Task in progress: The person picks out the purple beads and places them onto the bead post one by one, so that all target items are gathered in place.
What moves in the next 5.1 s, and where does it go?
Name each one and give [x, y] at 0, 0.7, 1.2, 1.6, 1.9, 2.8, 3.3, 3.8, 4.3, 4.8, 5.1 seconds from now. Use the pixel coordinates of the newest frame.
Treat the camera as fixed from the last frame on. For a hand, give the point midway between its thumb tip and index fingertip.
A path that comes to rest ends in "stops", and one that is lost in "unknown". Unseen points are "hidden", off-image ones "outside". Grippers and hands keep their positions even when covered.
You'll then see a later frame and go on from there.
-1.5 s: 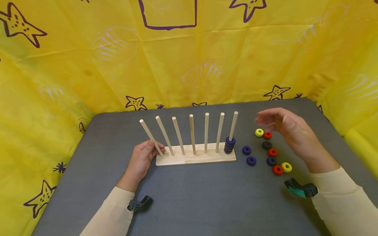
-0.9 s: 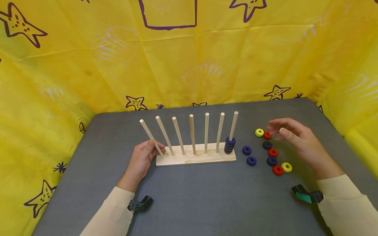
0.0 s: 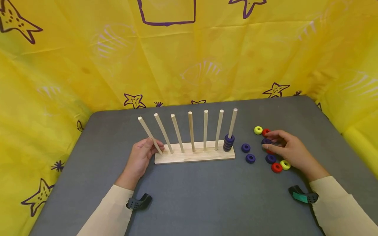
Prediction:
purple bead: [266, 142] [268, 143] [270, 140] [272, 139] [273, 137] [269, 134] [265, 133] [262, 126] [255, 116] [243, 109] [241, 107]
right hand: [265, 141] [265, 142] [267, 140] [268, 139] [268, 138] [265, 136] [262, 135] [258, 128] [252, 120] [240, 112] [236, 110]

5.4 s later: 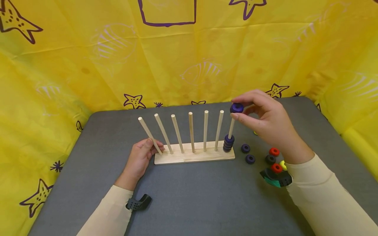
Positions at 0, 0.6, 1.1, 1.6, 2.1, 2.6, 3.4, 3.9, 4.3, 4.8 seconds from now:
purple bead: [237, 108] [230, 135] stops
purple bead: [245, 149] [245, 149] [245, 149] [245, 149] [245, 149] [245, 149] [245, 149] [246, 147] [247, 145] [248, 142]
right hand: [233, 111] [231, 112] [242, 107] [262, 105] [268, 113] [259, 125] [243, 141] [241, 145] [242, 145] [244, 142]

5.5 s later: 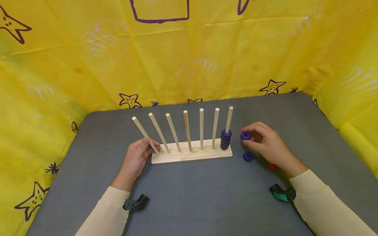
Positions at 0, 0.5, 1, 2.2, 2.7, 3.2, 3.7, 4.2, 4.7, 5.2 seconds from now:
purple bead: [245, 136] [244, 134] [244, 131] [241, 109] [240, 104] [234, 106] [231, 108] [227, 129] stops
right hand: [242, 138] [241, 137] [240, 133] [237, 112] [236, 108] [229, 108] [227, 110] [230, 109] [247, 101] [263, 104]

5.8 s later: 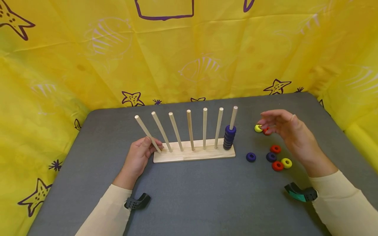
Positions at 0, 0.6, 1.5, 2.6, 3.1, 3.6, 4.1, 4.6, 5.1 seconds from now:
purple bead: [251, 157] [251, 157] [251, 157] [252, 151] [253, 150] [254, 148] [255, 145] [257, 141] [258, 139]
right hand: [275, 115] [268, 128] [250, 152] [250, 153] [250, 151] [251, 149] [252, 147] [254, 144] [255, 143]

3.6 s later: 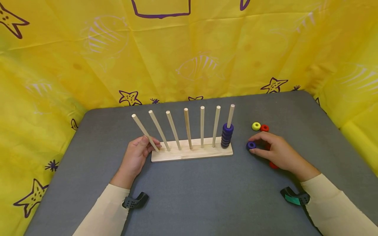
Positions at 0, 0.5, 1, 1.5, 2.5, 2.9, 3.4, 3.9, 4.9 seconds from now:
purple bead: [251, 146] [252, 143] [254, 140] [255, 138] [256, 131] [255, 126] [247, 118] [240, 110] [233, 104]
right hand: [249, 147] [250, 145] [251, 142] [253, 141] [255, 135] [254, 131] [246, 121] [238, 113] [231, 107]

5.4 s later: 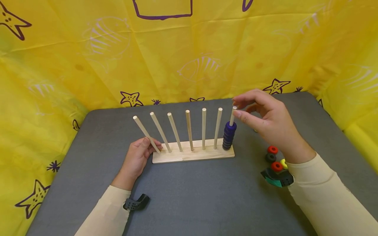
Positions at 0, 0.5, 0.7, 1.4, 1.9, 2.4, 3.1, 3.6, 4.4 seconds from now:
purple bead: [270, 157] [270, 157] [270, 157] [270, 157] [270, 157] [270, 157] [267, 151] [268, 149] [269, 147]
right hand: [234, 109] [241, 110] [247, 110] [269, 119] [275, 129] [273, 141] [266, 151] stops

